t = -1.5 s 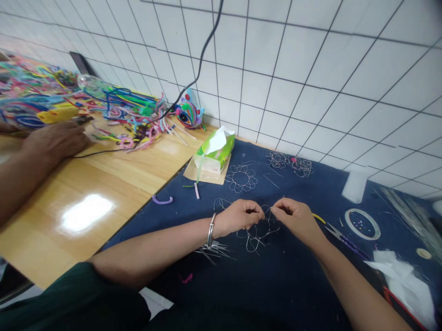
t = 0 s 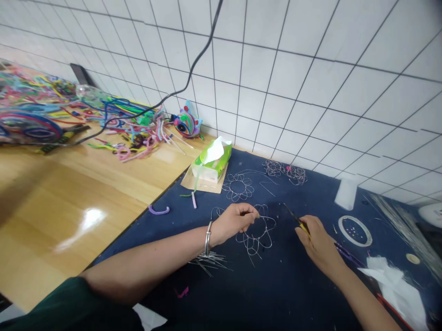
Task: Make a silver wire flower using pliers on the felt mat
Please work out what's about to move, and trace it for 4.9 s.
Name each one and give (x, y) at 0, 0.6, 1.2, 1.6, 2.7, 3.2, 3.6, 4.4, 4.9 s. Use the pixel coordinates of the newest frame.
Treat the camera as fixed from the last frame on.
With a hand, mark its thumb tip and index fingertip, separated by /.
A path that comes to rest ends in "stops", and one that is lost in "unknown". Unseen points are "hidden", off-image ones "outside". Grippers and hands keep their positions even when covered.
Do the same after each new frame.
yellow-handled pliers: (300, 222) (281, 223) (287, 224) (285, 226) stops
right hand: (299, 230)/(299, 221) (280, 232)/(280, 218) (286, 230)/(283, 216) (284, 234)/(280, 220) stops

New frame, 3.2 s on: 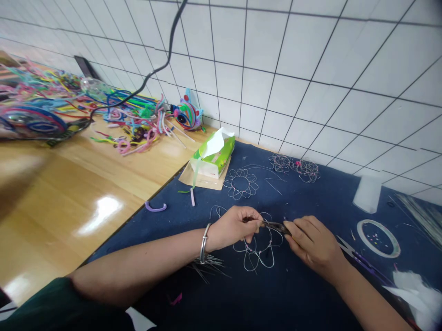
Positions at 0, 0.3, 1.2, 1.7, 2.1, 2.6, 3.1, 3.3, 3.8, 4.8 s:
silver wire flower: (259, 242) (259, 241) (258, 241) (258, 241) (259, 241) (259, 242) (260, 233) (263, 237) (267, 242) (268, 250)
yellow-handled pliers: (289, 232) (289, 231) (289, 233) (289, 232) (290, 232) (290, 232) (299, 217) (291, 222) (290, 225) (290, 230)
left hand: (262, 223)/(261, 228) (263, 222)/(261, 227) (263, 223)/(262, 227) (261, 224)/(261, 229) (260, 225)/(261, 228) (262, 226)/(261, 230) (261, 216)/(260, 218) (263, 220)/(262, 221) (268, 232)/(266, 232) (271, 237)/(271, 241)
right hand: (291, 238)/(285, 224) (291, 237)/(284, 225) (291, 238)/(285, 224) (292, 238)/(286, 225) (291, 238)/(285, 225) (291, 238)/(285, 227) (296, 225)/(293, 213) (284, 232)/(283, 220) (284, 231)/(280, 222) (284, 237)/(278, 228)

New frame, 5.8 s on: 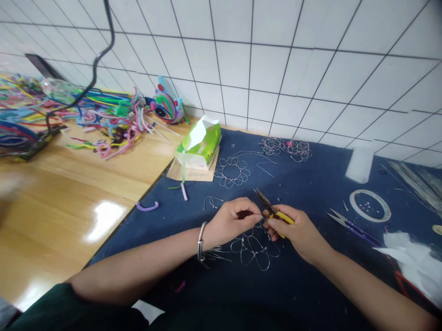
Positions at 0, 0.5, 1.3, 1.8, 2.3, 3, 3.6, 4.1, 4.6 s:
silver wire flower: (255, 244) (256, 243) (253, 244) (251, 229) (248, 222) (245, 230) stops
yellow-handled pliers: (274, 211) (273, 214) (273, 213) (285, 207) (286, 219) (284, 225) stops
left hand: (261, 217)/(260, 220) (258, 221)/(260, 224) (259, 214)/(260, 218) (251, 203)/(254, 207) (247, 198)/(251, 201) (249, 206)/(256, 210) stops
right hand: (270, 220)/(264, 212) (269, 222)/(263, 212) (269, 220)/(263, 213) (288, 220)/(281, 205) (286, 229)/(282, 213) (283, 232)/(281, 217) stops

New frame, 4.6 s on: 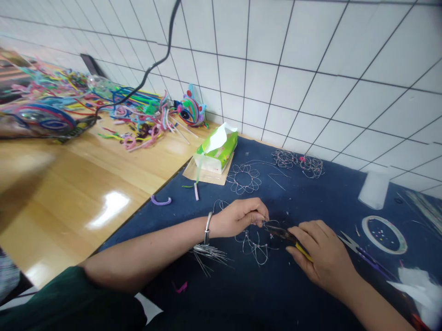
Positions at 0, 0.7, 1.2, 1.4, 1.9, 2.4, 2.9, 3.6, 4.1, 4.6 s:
yellow-handled pliers: (294, 241) (293, 242) (293, 244) (292, 244) (291, 245) (292, 243) (293, 246) (293, 247) (292, 246) (288, 250)
left hand: (263, 216)/(265, 221) (263, 217)/(266, 222) (263, 221)/(266, 226) (264, 223)/(266, 229) (264, 224)/(266, 229) (264, 219)/(266, 224) (265, 220)/(263, 223) (266, 224)/(264, 228) (265, 220)/(265, 225) (266, 228)/(265, 234)
right hand: (292, 250)/(291, 232) (291, 249)/(289, 234) (292, 251)/(288, 235) (292, 252)/(288, 237) (291, 253)/(289, 238) (291, 251)/(289, 235) (292, 255)/(289, 238) (293, 256)/(289, 241) (292, 254)/(290, 240) (288, 259)/(285, 242)

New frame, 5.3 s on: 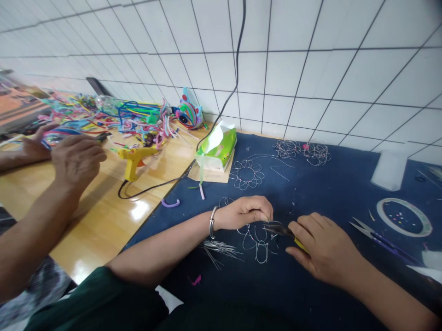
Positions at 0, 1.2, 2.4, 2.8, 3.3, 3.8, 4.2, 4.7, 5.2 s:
silver wire flower: (258, 237) (266, 231) (261, 210) (263, 215) (263, 213) (261, 220) (264, 221) (268, 222) (266, 216)
yellow-handled pliers: (292, 236) (301, 234) (306, 215) (298, 213) (292, 209) (286, 201) (288, 201) (296, 200) (311, 202)
left hand: (268, 218)/(271, 224) (266, 212)/(265, 214) (258, 191)/(258, 193) (262, 192)/(261, 196) (261, 191)/(259, 194) (258, 200)/(265, 204) (264, 209)/(271, 209) (264, 210)/(268, 211) (259, 195)/(261, 197)
right hand: (292, 248)/(290, 230) (300, 244)/(296, 227) (304, 224)/(303, 211) (292, 222)/(291, 209) (286, 216)/(282, 208) (282, 208)/(278, 200) (282, 208)/(278, 201) (286, 207)/(285, 200) (314, 209)/(306, 199)

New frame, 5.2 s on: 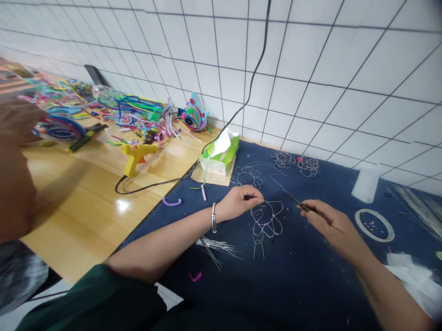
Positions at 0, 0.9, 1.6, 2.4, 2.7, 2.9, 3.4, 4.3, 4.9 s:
silver wire flower: (267, 218) (263, 204) (264, 206) (264, 206) (264, 202) (264, 202) (265, 204) (265, 208) (264, 199)
yellow-handled pliers: (305, 208) (289, 231) (288, 232) (289, 229) (296, 226) (289, 229) (285, 231) (292, 220) (285, 225)
small bent silver wire piece: (258, 243) (258, 243) (258, 243) (261, 234) (263, 234) (263, 234) (262, 236) (268, 221) (268, 231)
left hand: (261, 200)/(263, 202) (255, 190)/(256, 192) (257, 192)/(257, 194) (257, 193)/(257, 195) (255, 190)/(255, 191) (255, 189)/(256, 191) (256, 191)/(256, 192) (259, 195)/(260, 198) (255, 190)/(256, 191)
right hand: (308, 213)/(301, 205) (294, 234)/(286, 225) (296, 235)/(284, 227) (292, 233)/(286, 226) (299, 229)/(294, 223) (290, 233)/(287, 224) (283, 235)/(281, 228) (295, 224)/(292, 213) (286, 229)/(283, 221)

